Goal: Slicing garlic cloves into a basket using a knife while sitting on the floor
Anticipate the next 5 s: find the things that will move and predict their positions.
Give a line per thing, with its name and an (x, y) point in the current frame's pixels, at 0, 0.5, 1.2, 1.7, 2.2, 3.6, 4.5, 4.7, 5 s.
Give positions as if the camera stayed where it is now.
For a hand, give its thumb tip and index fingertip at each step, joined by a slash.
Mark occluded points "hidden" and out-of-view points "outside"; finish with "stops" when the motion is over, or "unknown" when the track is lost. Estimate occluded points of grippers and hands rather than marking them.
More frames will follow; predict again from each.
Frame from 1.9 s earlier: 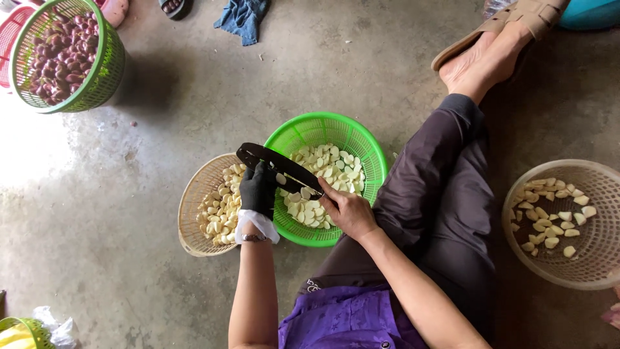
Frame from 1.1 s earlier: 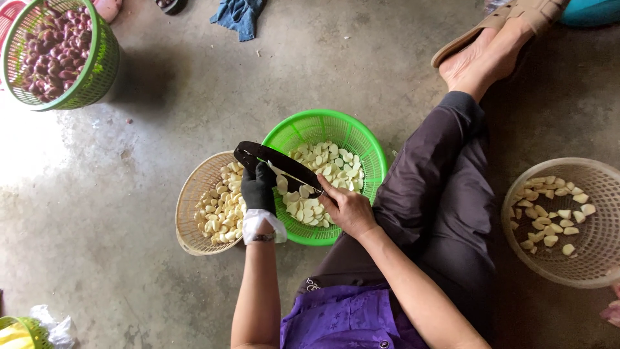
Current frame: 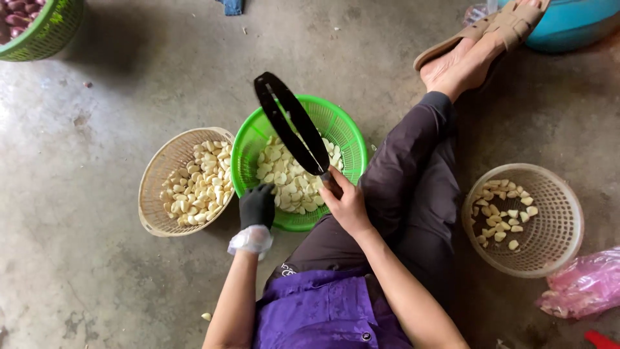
black slotted slicing knife: (294, 126) (235, 159) (321, 79) (275, 130) (280, 136) (270, 141) (269, 146) (270, 146) (267, 141)
beige oval basket of peeled garlic: (188, 181) (188, 181) (195, 184) (192, 213) stops
left hand: (276, 196)/(276, 186) (271, 200)/(273, 194) (225, 223)/(213, 224) (208, 196)/(202, 189) (225, 183)/(217, 181) (269, 156)/(270, 155) (248, 146)/(247, 143) (245, 145)/(246, 143) (267, 146)/(267, 145)
right hand: (320, 189)/(326, 167) (290, 251)/(300, 211) (316, 145)/(314, 135) (309, 170)/(316, 166) (314, 175)/(319, 172) (311, 176)/(309, 154) (308, 177)/(308, 154) (308, 177)/(309, 153) (312, 171)/(312, 145)

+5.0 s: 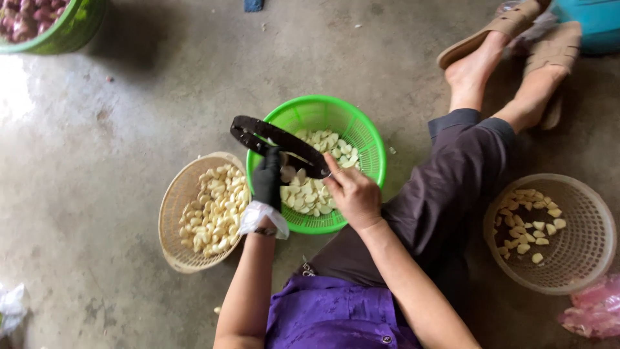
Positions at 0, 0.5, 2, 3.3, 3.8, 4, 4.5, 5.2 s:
black slotted slicing knife: (281, 147) (289, 142) (279, 147) (279, 153) (290, 144) (302, 131) (301, 138) (272, 157)
left hand: (280, 150)/(281, 149) (240, 179)/(237, 177) (278, 161)/(275, 161) (261, 150)/(261, 149) (294, 176)/(291, 169) (233, 205)/(226, 210) (232, 183)/(230, 182) (261, 165)/(264, 162)
right hand: (325, 179)/(326, 153) (327, 179)/(333, 155) (323, 184)/(322, 161) (322, 185)/(321, 159) (334, 187)/(338, 152) (339, 186)/(341, 152) (329, 187)/(335, 164) (316, 191)/(313, 169)

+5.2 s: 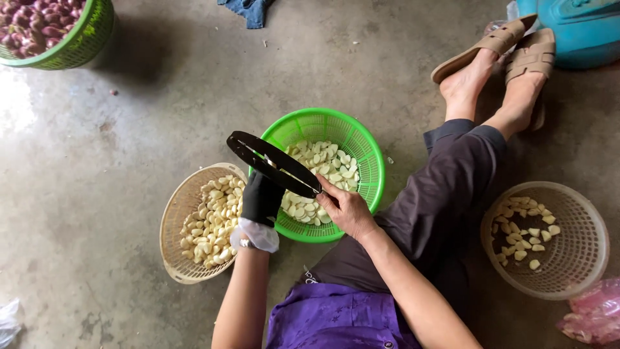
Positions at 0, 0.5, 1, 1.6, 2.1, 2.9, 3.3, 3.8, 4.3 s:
black slotted slicing knife: (276, 165) (278, 165) (282, 162) (282, 164) (282, 164) (286, 161) (293, 154) stops
left hand: (263, 174)/(266, 172) (259, 169)/(265, 169) (272, 166)/(270, 163) (265, 161)/(262, 159) (262, 160)/(258, 157) (305, 182)/(296, 171) (228, 181)/(225, 174) (236, 198)/(232, 200) (234, 187)/(234, 192)
right hand: (319, 198)/(316, 177) (323, 196)/(320, 174) (323, 193)/(322, 171) (323, 194)/(322, 172) (323, 195)/(321, 170) (326, 190)/(337, 160) (328, 190)/(337, 175) (327, 187)/(335, 176) (325, 185)/(334, 175)

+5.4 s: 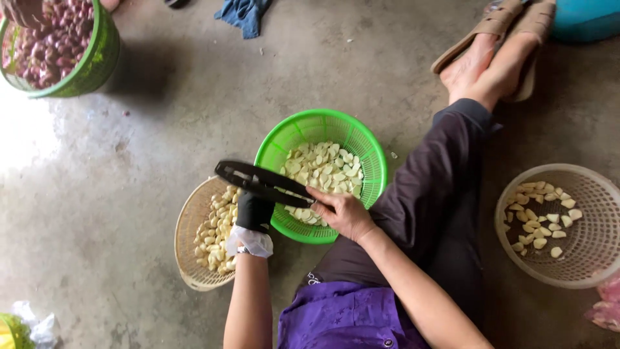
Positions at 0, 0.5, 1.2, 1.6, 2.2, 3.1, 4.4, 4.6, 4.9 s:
black slotted slicing knife: (266, 184) (274, 172) (273, 171) (276, 175) (278, 177) (280, 166) (283, 165) (275, 172) (273, 172)
peeled garlic clove: hidden hidden hidden hidden hidden hidden hidden (255, 185) (268, 174)
left hand: (258, 175)/(258, 173) (270, 186)/(266, 188) (273, 173)/(269, 172) (265, 171)/(263, 170) (267, 171)/(269, 177) (302, 184)/(297, 180) (231, 191)/(227, 186) (250, 189)/(251, 185) (264, 183)/(267, 179)
right hand: (312, 202)/(306, 184) (316, 198)/(310, 178) (316, 197)/(310, 178) (319, 198)/(312, 179) (318, 197)/(312, 179) (320, 189)/(322, 173) (319, 188)/(322, 171) (316, 193)/(314, 176) (316, 195)/(313, 174)

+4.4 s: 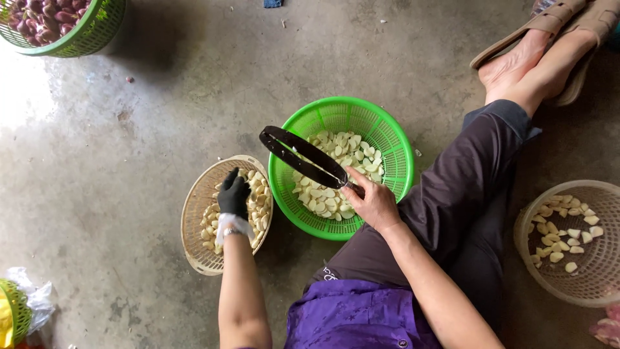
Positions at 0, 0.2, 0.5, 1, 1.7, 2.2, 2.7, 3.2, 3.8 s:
black slotted slicing knife: (305, 158) (298, 166) (295, 165) (302, 159) (302, 158) (319, 141) (310, 150) (291, 172) (300, 161)
peeled garlic clove: hidden (269, 174) (286, 164) (298, 167) (285, 150) hidden hidden hidden hidden
left hand: (242, 176)/(237, 170) (264, 177)/(265, 173) (281, 174)/(284, 170) (307, 171)/(293, 168) (285, 162)/(281, 153) (246, 191)/(249, 189) (255, 191)/(253, 187) (276, 175)/(273, 169) (294, 181)/(294, 175)
right hand: (344, 187)/(347, 168) (341, 193)/(339, 174) (339, 194)/(338, 171) (343, 191)/(341, 168) (342, 190)/(344, 165) (351, 182)/(360, 172) (346, 183)/(354, 173) (337, 199)/(333, 180) (341, 193)/(338, 172)

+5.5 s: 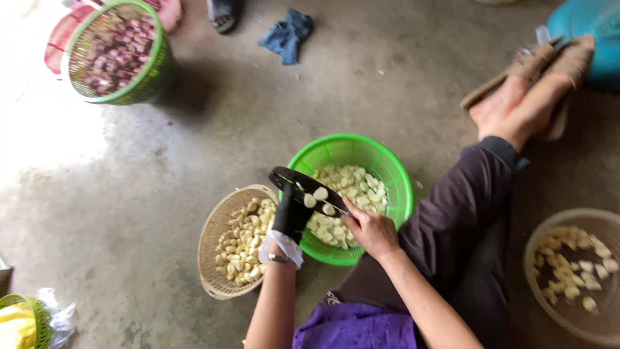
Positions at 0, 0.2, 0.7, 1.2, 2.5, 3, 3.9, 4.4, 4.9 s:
black slotted slicing knife: (310, 191) (312, 192) (312, 190) (313, 187) (324, 169) (322, 175) (295, 203) (304, 188) (305, 191)
peeled garlic clove: hidden hidden hidden hidden hidden hidden (286, 201) (311, 212) (295, 187)
left hand: (302, 193)/(301, 187) (312, 203)/(303, 190) (313, 200)/(309, 202) (330, 210)/(325, 208) (343, 232)/(341, 225) (262, 224)/(255, 211) (284, 213)/(285, 206) (310, 216)/(306, 213) (289, 195)/(290, 192)
right hand: (343, 217)/(342, 197) (348, 219)/(345, 198) (346, 218)/(347, 195) (349, 217)/(354, 203) (356, 209)/(364, 198) (353, 210)/(361, 202) (336, 227)/(331, 208) (341, 218)/(337, 202) (342, 220)/(339, 201)

